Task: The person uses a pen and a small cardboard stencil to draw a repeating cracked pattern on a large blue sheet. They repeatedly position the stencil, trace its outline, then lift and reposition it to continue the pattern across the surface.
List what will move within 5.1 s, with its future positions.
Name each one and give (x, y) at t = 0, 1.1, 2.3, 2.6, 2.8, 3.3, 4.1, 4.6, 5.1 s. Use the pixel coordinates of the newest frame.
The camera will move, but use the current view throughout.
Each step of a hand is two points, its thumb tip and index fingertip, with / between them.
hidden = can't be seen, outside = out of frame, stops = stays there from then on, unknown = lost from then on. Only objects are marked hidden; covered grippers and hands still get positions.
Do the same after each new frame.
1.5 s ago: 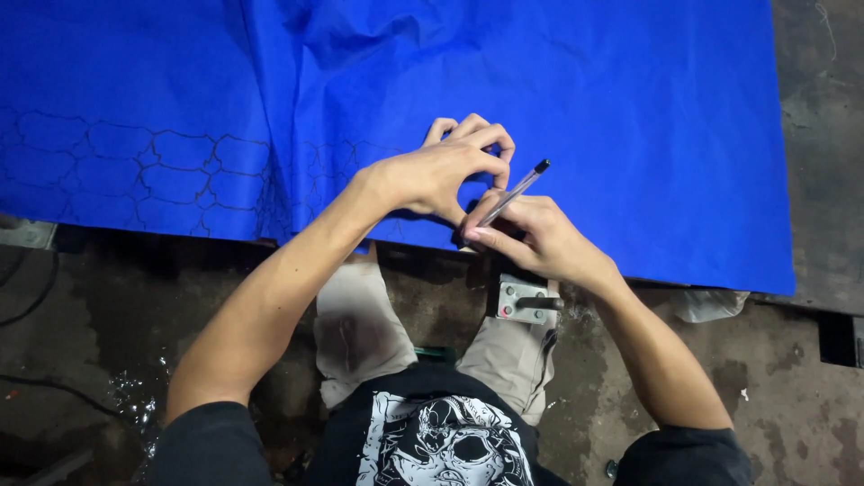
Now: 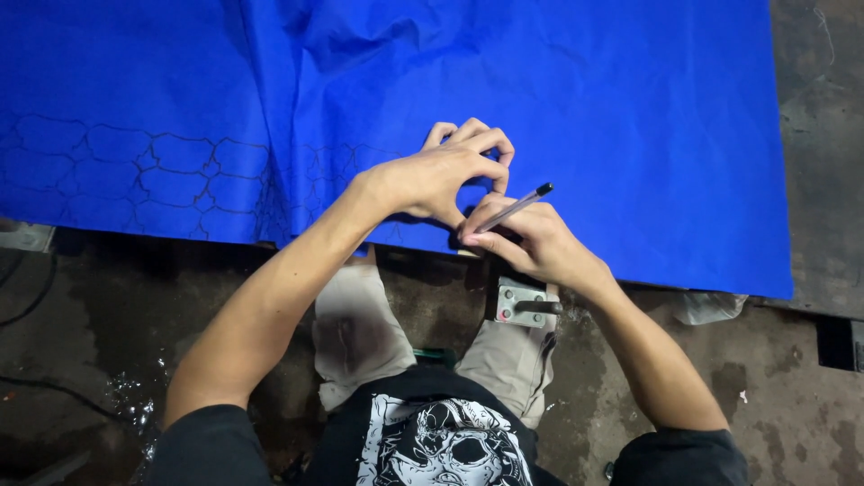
clear ballpoint pen with black end: (508, 212) (509, 210) (594, 188) (554, 177) (537, 172) (508, 177) stops
small tan cardboard stencil: (466, 251) (465, 250) (499, 234) (485, 235) (481, 236) stops
left hand: (471, 245)/(486, 198) (471, 243)/(487, 199) (490, 249)/(493, 249) (487, 270)/(492, 248) (490, 269)/(492, 249) (493, 261)/(484, 246) stops
right hand: (464, 238)/(458, 235) (467, 236)/(461, 232) (541, 182)/(537, 168) (499, 193)/(505, 197) (475, 191)/(489, 201) (452, 196)/(470, 208) (445, 202)/(462, 211) (456, 192)/(473, 209) (455, 194)/(472, 208)

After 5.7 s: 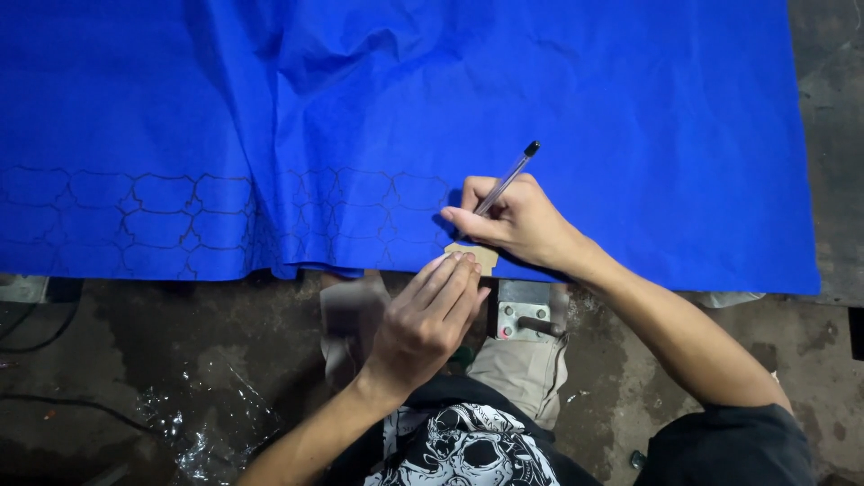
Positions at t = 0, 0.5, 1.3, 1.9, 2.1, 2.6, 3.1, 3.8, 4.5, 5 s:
clear ballpoint pen with black end: (499, 189) (506, 204) (514, 205) (499, 211) (520, 211) (557, 208) (550, 214) (594, 190) (584, 205) (580, 206)
small tan cardboard stencil: (471, 259) (470, 259) (471, 260) (469, 261) (470, 260) (471, 257) (472, 260) (470, 259) (449, 237) (478, 223)
left hand: (486, 287)/(479, 267) (486, 287)/(480, 267) (490, 290)/(479, 266) (490, 291)/(479, 267) (490, 291)/(479, 267) (492, 294)/(481, 267) (496, 297)/(491, 262) (499, 303)/(491, 264) (441, 250)/(454, 239) (472, 237)/(480, 231)
right hand: (447, 212)/(467, 229) (452, 219)/(474, 235) (454, 223)/(480, 240) (447, 225)/(475, 242) (456, 230)/(482, 242) (495, 213)/(510, 235) (496, 218)/(517, 245) (541, 178)/(549, 215) (521, 184)/(522, 183) (506, 206)/(511, 221)

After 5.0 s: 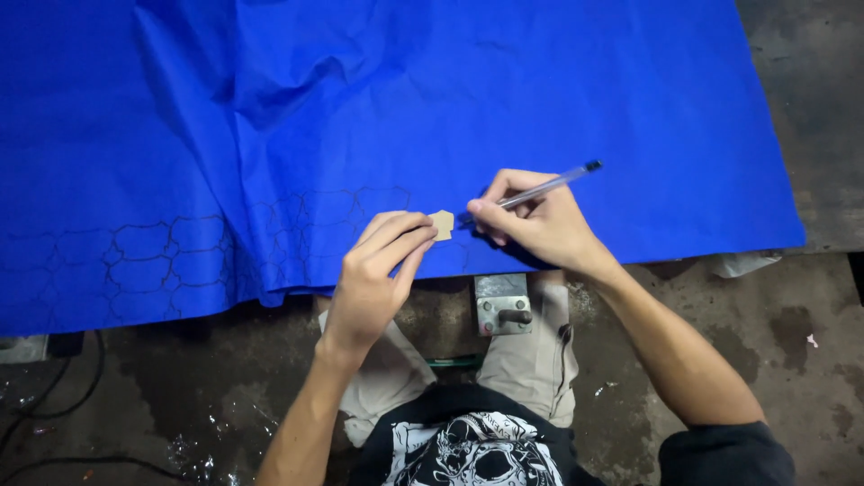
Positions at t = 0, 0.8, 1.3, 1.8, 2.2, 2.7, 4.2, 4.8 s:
clear ballpoint pen with black end: (531, 194) (521, 206) (519, 206) (522, 204) (530, 214) (517, 237) (507, 247) (505, 245)
left hand: (432, 239)/(439, 232) (433, 235)/(442, 232) (432, 236)/(441, 233) (434, 237)/(442, 232) (434, 242)/(444, 236) (402, 240)/(415, 214) (414, 246)/(407, 196) (404, 234)/(402, 193)
right hand: (462, 205)/(470, 219) (457, 223)/(488, 242) (462, 220)/(493, 240) (464, 221)/(491, 237) (473, 185)/(459, 182) (457, 232)/(447, 221) (449, 246)/(446, 233) (450, 247)/(446, 234)

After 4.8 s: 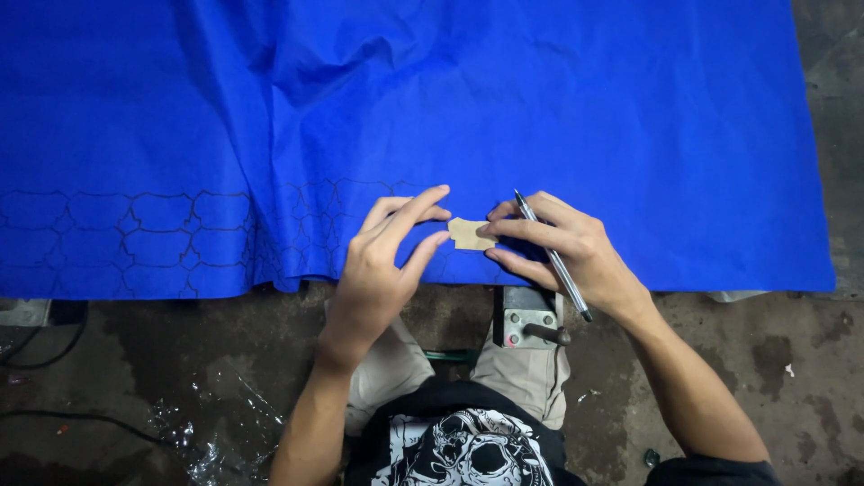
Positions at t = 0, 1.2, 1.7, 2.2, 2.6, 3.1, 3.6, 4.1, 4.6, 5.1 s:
clear ballpoint pen with black end: (552, 255) (553, 255) (554, 255) (556, 252) (564, 248) (564, 249) (561, 248) (560, 249) (592, 227) (577, 236)
left hand: (447, 231)/(451, 187) (463, 252)/(455, 184) (422, 215)/(442, 173) (468, 242)/(463, 182) (469, 243)/(461, 185) (470, 241)/(461, 186) (470, 240)/(451, 178) (473, 245)/(489, 237) (467, 244)/(490, 247) (468, 242)/(497, 246)
right hand: (492, 249)/(490, 235) (490, 251)/(489, 234) (492, 249)/(490, 233) (493, 249)/(491, 230) (496, 241)/(496, 225) (496, 240)/(496, 228) (493, 241)/(492, 226) (495, 241)/(491, 227) (526, 209)/(539, 249) (512, 247)/(519, 243)

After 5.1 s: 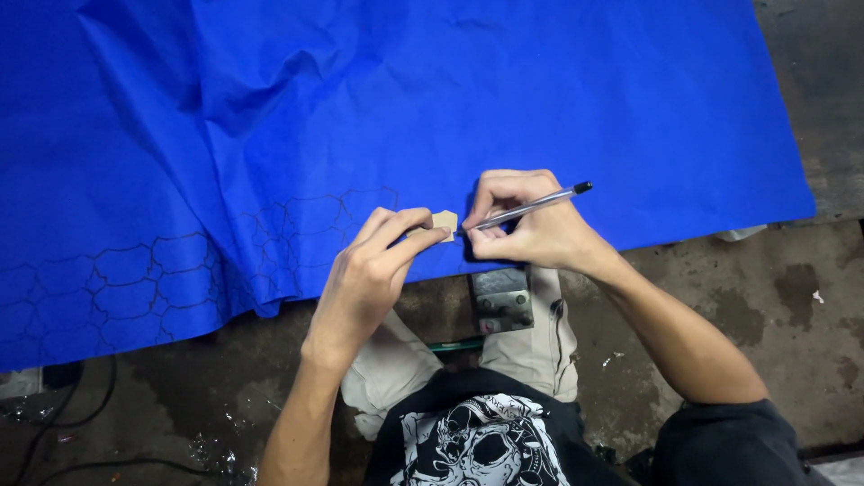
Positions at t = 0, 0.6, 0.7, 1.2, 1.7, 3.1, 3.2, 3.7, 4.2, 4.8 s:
right hand: (464, 233)/(470, 228) (456, 232)/(474, 236) (459, 235)/(477, 242) (459, 232)/(481, 240) (458, 234)/(481, 239) (455, 234)/(484, 242) (457, 233)/(485, 240) (457, 232)/(482, 238) (458, 218)/(483, 224) (460, 218)/(483, 223)

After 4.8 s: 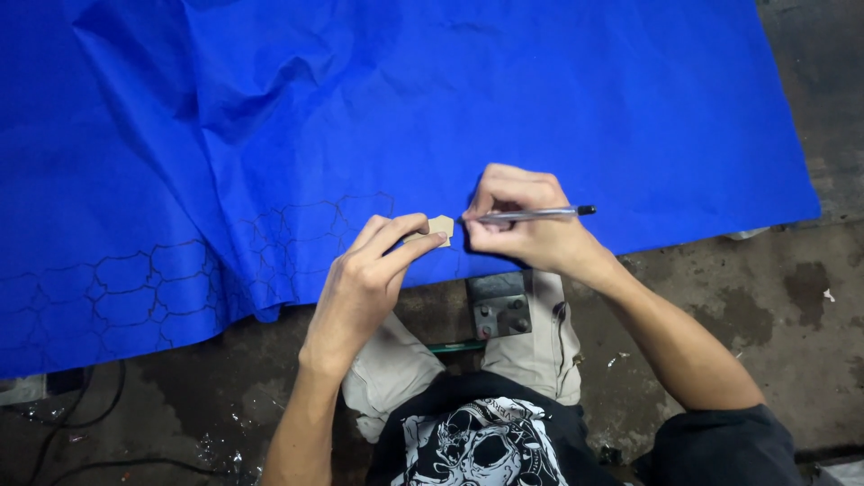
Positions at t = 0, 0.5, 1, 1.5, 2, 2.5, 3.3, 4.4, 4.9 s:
clear ballpoint pen with black end: (527, 215) (522, 222) (530, 186) (511, 190) (509, 191) (517, 192) (517, 193) (509, 149) (495, 155)
left hand: (411, 242)/(443, 240) (410, 242)/(444, 239) (412, 246)/(440, 238) (411, 243)/(445, 231) (417, 241)/(444, 227) (413, 243)/(444, 228) (413, 243)/(442, 229) (417, 259)/(441, 229) (411, 263)/(435, 231)
right hand: (456, 221)/(479, 226) (455, 234)/(480, 240) (468, 208)/(472, 198) (450, 208)/(458, 204) (445, 205)/(462, 210) (446, 213)/(472, 216) (445, 215)/(476, 218) (448, 164)/(465, 185) (425, 184)/(447, 187)

